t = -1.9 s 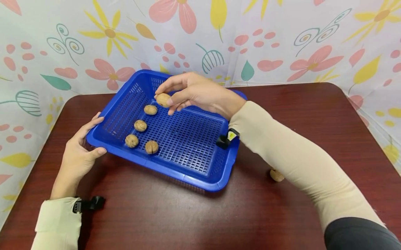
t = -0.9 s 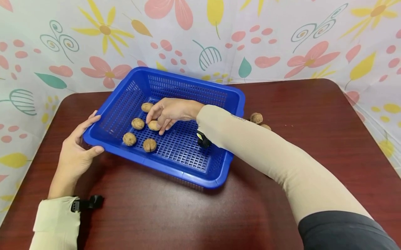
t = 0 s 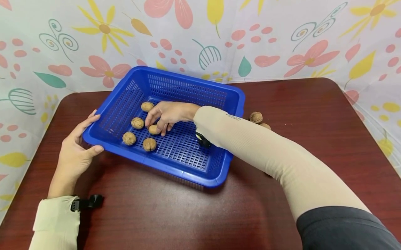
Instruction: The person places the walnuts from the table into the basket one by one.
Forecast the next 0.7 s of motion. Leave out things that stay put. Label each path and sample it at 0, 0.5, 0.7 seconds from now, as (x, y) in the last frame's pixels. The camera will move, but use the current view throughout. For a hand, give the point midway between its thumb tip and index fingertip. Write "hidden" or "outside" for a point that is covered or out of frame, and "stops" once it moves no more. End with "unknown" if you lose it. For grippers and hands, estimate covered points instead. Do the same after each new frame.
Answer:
right hand: (157, 128) (157, 115) (157, 107)

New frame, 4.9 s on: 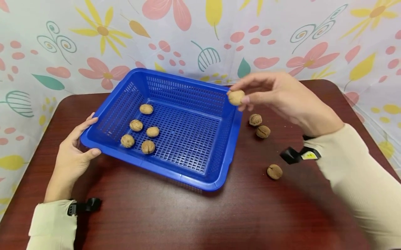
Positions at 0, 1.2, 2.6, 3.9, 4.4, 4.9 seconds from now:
small pale walnut: (236, 97) (155, 102) (161, 115) stops
right hand: (242, 95) (160, 100) (164, 110) (221, 85) (271, 107) (277, 125)

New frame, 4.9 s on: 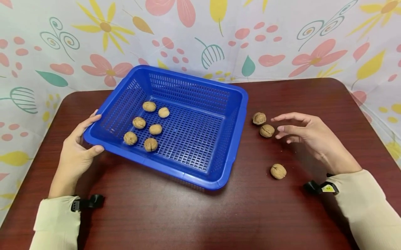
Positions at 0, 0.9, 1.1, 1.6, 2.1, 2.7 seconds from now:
dark walnut with a seam: (267, 131) (267, 133) (267, 134) (269, 130) (250, 100) (178, 95)
right hand: (282, 124) (271, 133) (271, 134) (275, 128) (255, 98) (183, 93)

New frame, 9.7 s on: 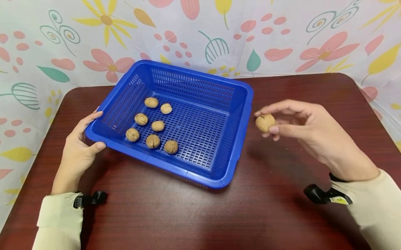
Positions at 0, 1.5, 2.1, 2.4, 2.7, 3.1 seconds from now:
round tan walnut: (265, 123) (160, 113) (174, 126) (176, 129) stops
right hand: (272, 121) (164, 110) (176, 125) (178, 127) (178, 128) (176, 120)

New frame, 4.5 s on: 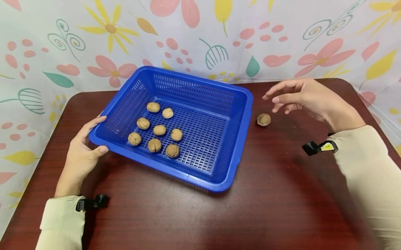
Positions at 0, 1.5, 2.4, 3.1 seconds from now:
rough brown walnut: (264, 119) (264, 121) (272, 99) (212, 71)
right hand: (275, 97) (268, 120) (279, 98) (219, 67)

